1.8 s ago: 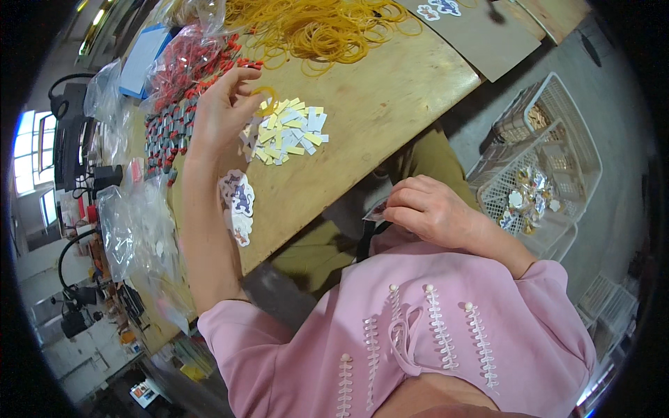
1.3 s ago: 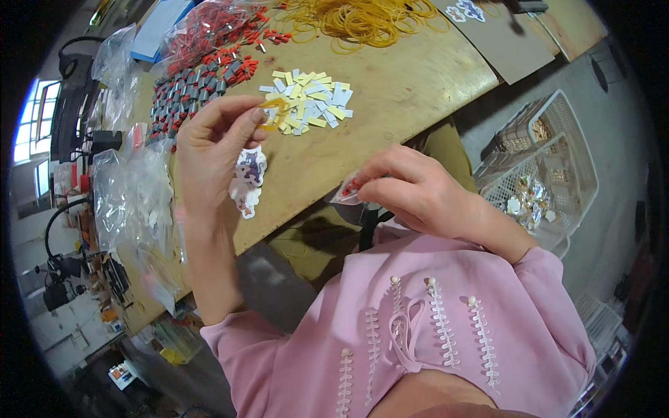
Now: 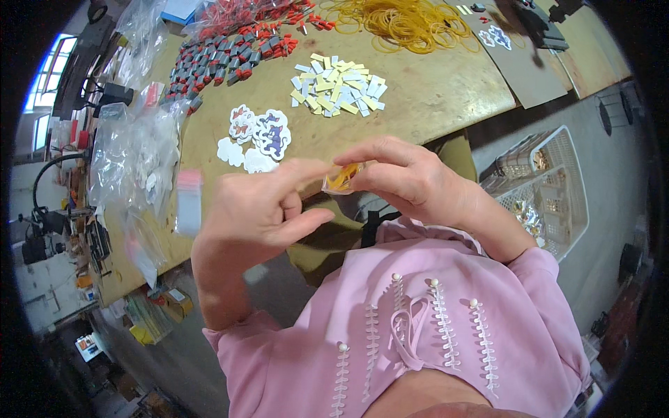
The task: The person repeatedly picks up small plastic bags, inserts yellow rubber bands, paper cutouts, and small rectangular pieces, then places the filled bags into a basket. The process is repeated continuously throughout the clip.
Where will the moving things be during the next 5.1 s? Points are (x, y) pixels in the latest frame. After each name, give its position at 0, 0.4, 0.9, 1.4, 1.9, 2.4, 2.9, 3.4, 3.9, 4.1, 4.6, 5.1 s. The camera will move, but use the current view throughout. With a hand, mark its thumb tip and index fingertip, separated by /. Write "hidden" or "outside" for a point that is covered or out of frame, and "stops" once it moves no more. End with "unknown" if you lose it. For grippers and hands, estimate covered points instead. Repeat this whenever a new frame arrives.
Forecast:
small clear zip bag: (343, 180) (339, 173) (349, 165) (352, 163) (355, 161) (357, 165) (354, 175) (358, 190) (377, 200) (374, 201) (386, 202) hidden
bunch of yellow rubber bands: (341, 178) (342, 168) (350, 164) (354, 162) (359, 160) (364, 160) (363, 180) (362, 200) (377, 209) (373, 211) (390, 212) hidden
left hand: (326, 218)/(326, 179) (332, 195)/(333, 171) (335, 161)/(333, 150) (345, 161)/(344, 155) (346, 160)/(340, 151) (342, 161)/(335, 153) (355, 168)/(348, 166) (303, 172)/(358, 168) (365, 188)/(363, 174) (356, 184)/(362, 183) (379, 201)/(372, 186) (358, 200)/(360, 194)
right hand: (372, 191)/(350, 185) (365, 180)/(351, 173) (366, 157)/(359, 153) (364, 161)/(361, 152) (369, 157)/(366, 128) (374, 143)/(368, 140) (371, 158)/(366, 154) (396, 205)/(385, 201) (383, 184)/(375, 167) (384, 173)/(374, 175) (388, 192)/(380, 177) (502, 198)/(504, 187)

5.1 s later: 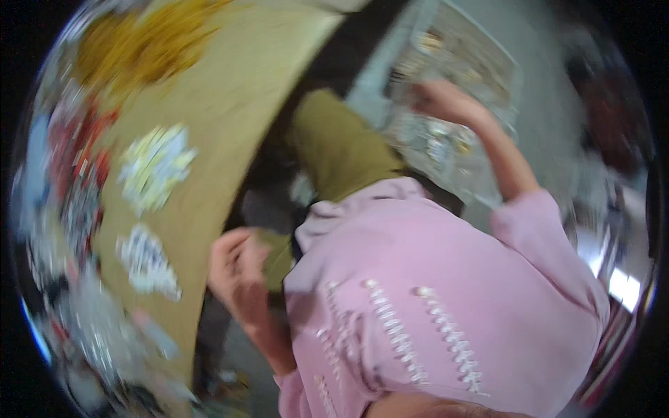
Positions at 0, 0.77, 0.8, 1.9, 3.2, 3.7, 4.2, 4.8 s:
small clear zip bag: hidden (146, 317) (148, 316) (232, 279) (279, 252) (271, 251) (273, 244) (261, 236)
purple cat paper cutout: hidden (147, 241) (147, 241) (147, 241) (147, 241) (147, 241) (148, 234) (231, 268)
left hand: (250, 240)/(249, 234) (157, 317)/(151, 319) (157, 318)/(151, 319) (245, 285)/(229, 283) (280, 255)/(273, 253) (200, 271)/(181, 273) (161, 250)/(156, 246) (238, 275)/(224, 269)
right hand: (415, 112)/(410, 98) (368, 118)/(355, 110) (356, 126)/(342, 119) (226, 274)/(245, 279) (286, 257)/(271, 251) (301, 242)/(280, 246) (300, 238)/(281, 240) (279, 248)/(258, 249)

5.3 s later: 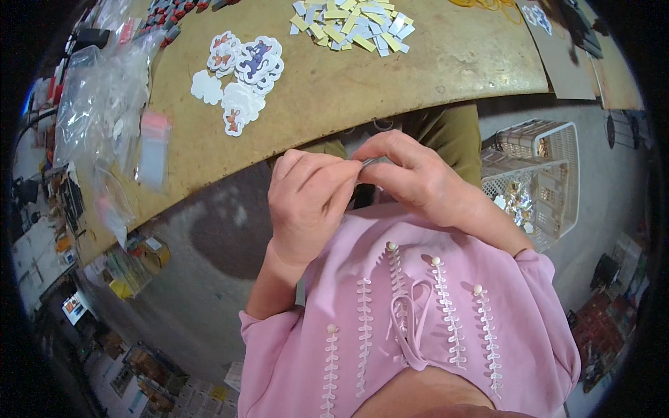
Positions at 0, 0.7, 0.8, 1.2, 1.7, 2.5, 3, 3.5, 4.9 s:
small clear zip bag: (371, 165) (369, 179) (364, 174) (362, 172) (360, 171) (366, 164) (382, 165) (381, 159) (399, 151)
purple cat paper cutout: (369, 163) (367, 177) (361, 174) hidden hidden hidden hidden hidden hidden
orange mouse paper cutout: (233, 121) (233, 121) (233, 121) (234, 118) (216, 120) (359, 164) hidden hidden hidden
small yellow rectangular pieces: hidden hidden hidden hidden hidden hidden hidden (384, 34) (395, 140)
left hand: (350, 174)/(353, 167) (357, 199)/(350, 183) (300, 162)/(290, 149) (235, 128)/(230, 120) (213, 131)/(212, 128) (328, 184)/(328, 172) (387, 68)/(384, 41) (394, 43)/(381, 29) (385, 148)/(393, 133)
right hand: (383, 189)/(363, 177) (383, 195)/(369, 182) (388, 188)/(372, 179) (387, 182)/(374, 175) (385, 186)/(374, 173) (387, 191)/(378, 172) (396, 186)/(394, 172) (398, 184)/(396, 169) (410, 164)/(408, 149)

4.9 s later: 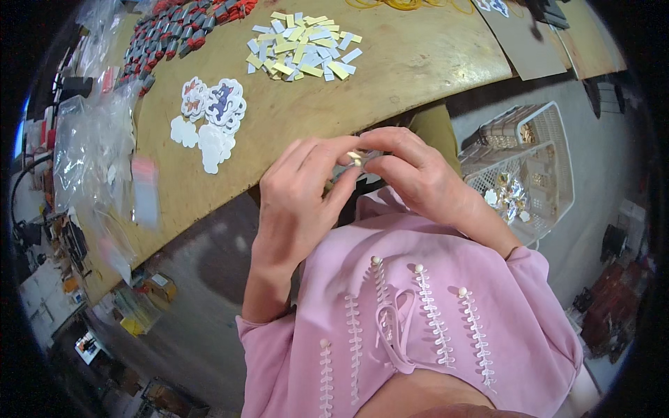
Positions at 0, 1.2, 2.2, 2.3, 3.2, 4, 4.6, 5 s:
small clear zip bag: (364, 167) (356, 164) (362, 171) (365, 175) (391, 140) (384, 150) (389, 146) (384, 151)
bunch of yellow rubber bands: hidden hidden hidden hidden hidden outside (375, 38) (372, 59)
grey and red plastic piece: hidden (175, 50) (365, 172) hidden hidden hidden hidden hidden
left hand: (348, 167)/(351, 152) (178, 50)/(177, 39) (290, 124)/(296, 116) (273, 91)/(274, 82) (383, 130)/(390, 115) (371, 1)/outside (370, 51)/(368, 50) (360, 75)/(357, 72)
right hand: (377, 178)/(371, 164) (379, 181)/(373, 170) (385, 192)/(381, 176) (386, 195)/(384, 179) (400, 164)/(398, 148) (397, 195)/(401, 160) (403, 173)/(404, 157) (396, 188)/(400, 161)

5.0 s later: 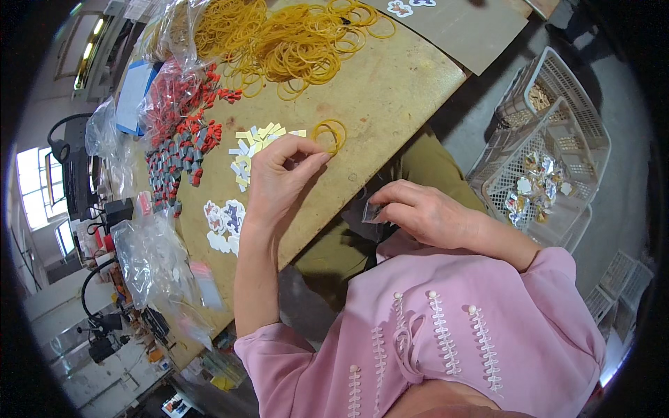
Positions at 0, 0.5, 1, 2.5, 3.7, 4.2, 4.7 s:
small clear zip bag: (373, 212) (371, 211) (377, 212) (377, 221) (357, 265) (351, 262) (343, 258)
bunch of yellow rubber bands: (329, 137) (332, 145) (332, 145) (325, 185) (357, 268) (349, 260) (344, 254)
left hand: (324, 157)/(321, 156) (299, 117)/(300, 107) (317, 137)/(315, 129) (317, 199)/(312, 199) (359, 280)/(352, 266) (343, 268)/(343, 263) (338, 281)/(330, 256)
right hand: (397, 239)/(387, 218) (394, 238)/(384, 217) (398, 246)/(390, 219) (399, 238)/(389, 225) (376, 274)/(358, 271) (369, 270)/(354, 265) (365, 271)/(350, 258)

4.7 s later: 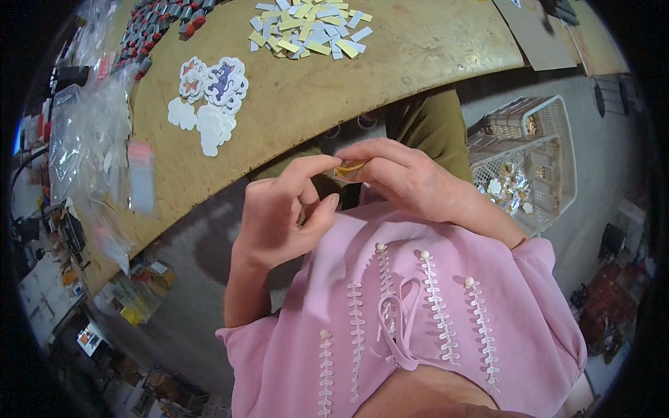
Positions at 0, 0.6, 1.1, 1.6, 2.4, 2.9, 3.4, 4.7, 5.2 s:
small clear zip bag: (347, 172) (352, 177) (353, 183) (357, 167) (370, 155) (367, 148) (373, 173) hidden hidden
bunch of yellow rubber bands: (348, 168) hidden hidden hidden (370, 164) (370, 156) hidden hidden hidden
left hand: (330, 201)/(335, 164) (348, 207)/(349, 181) (351, 194)/(345, 180) (339, 165)/(340, 161) (344, 159)/(339, 160) (361, 167)/(362, 154) (328, 171)/(327, 155) (292, 195)/(285, 190) (221, 224)/(217, 221)
right hand: (366, 197)/(359, 174) (371, 195)/(363, 179) (367, 193)/(356, 179) (370, 158)/(366, 143) (374, 138)/(371, 139) (400, 113)/(387, 123) (380, 151)/(369, 142) (512, 183)/(514, 178) (478, 137)/(479, 132)

